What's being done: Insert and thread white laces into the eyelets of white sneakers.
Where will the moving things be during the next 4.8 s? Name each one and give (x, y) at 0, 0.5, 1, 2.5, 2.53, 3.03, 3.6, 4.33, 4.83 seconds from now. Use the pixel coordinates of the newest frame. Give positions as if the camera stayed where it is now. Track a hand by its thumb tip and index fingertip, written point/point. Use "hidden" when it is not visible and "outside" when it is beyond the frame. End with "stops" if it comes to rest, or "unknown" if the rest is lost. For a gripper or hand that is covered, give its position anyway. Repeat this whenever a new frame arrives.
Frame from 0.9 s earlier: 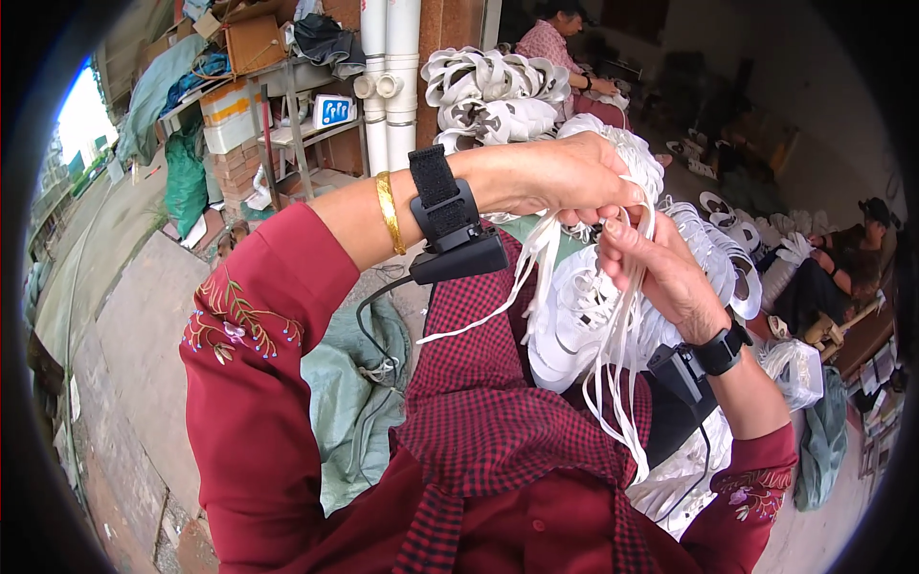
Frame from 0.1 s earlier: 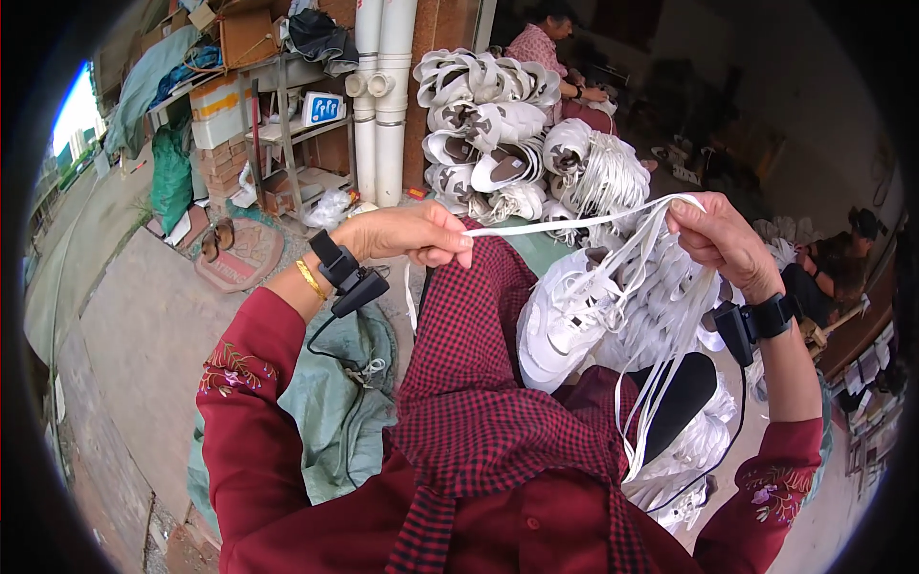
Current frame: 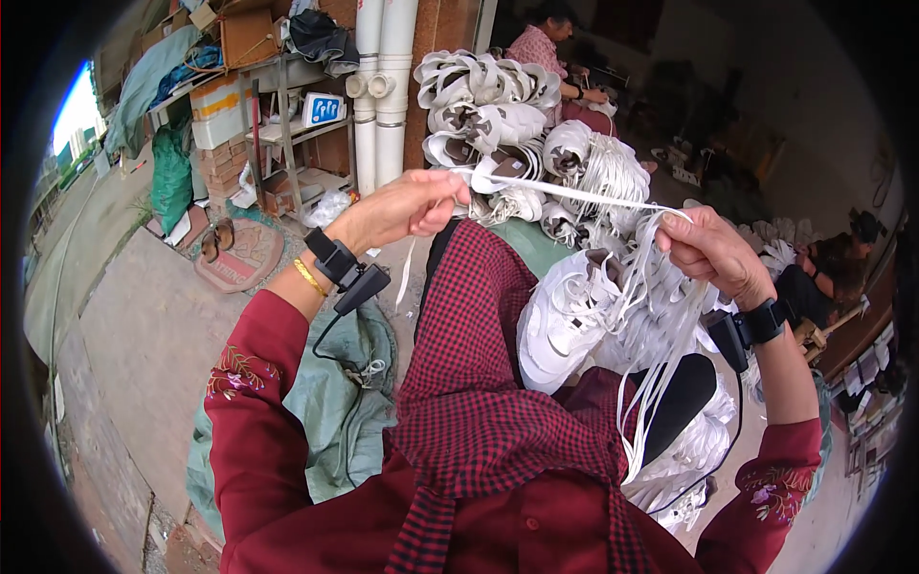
bundle of white shoelaces: (658, 255) (571, 284) (572, 282) (675, 285) (668, 277) (666, 214) (628, 179) (569, 184) (549, 214)
left hand: (460, 179)/(468, 205) (546, 218)/(556, 245) (571, 240)/(585, 270) (540, 221)/(540, 212) (558, 248)/(567, 241) (520, 274)/(518, 266) (603, 112)/(584, 110) (591, 194)/(603, 202) (559, 230)/(565, 220)
right hand: (666, 212)/(669, 251) (592, 240)/(571, 302) (589, 240)/(592, 287) (702, 269)/(690, 289) (696, 263)/(686, 282) (675, 211)/(664, 237) (643, 156)/(615, 185) unknown

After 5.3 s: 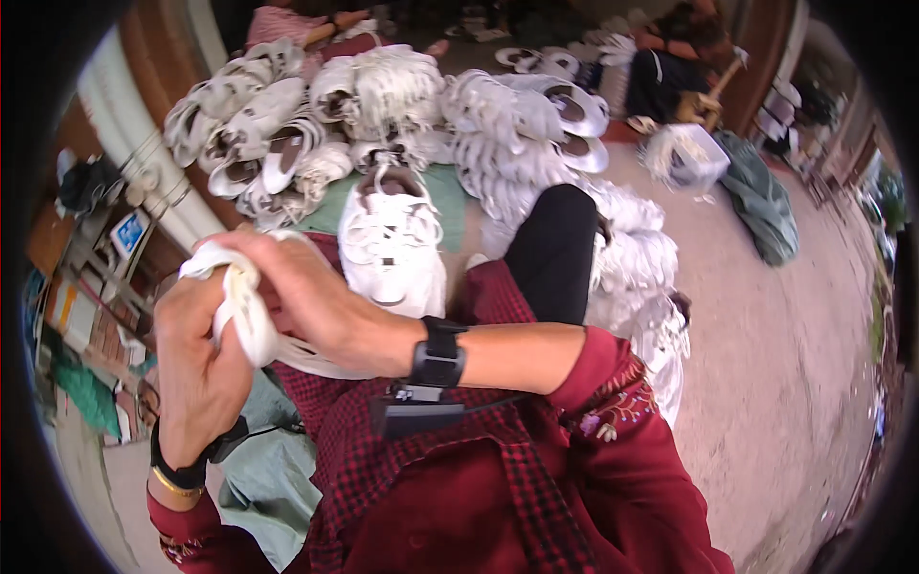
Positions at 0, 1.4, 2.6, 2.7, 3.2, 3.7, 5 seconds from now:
bundle of white shoelaces: (247, 304) (272, 238) (240, 446) (252, 445) (240, 512) (240, 512) (98, 431)
right hand: (242, 237)/(218, 268) (407, 244)/(385, 264) (431, 204)/(437, 220) (429, 207)/(437, 222) (436, 209)/(444, 220) (455, 213)/(458, 222) (195, 282)/(207, 207)

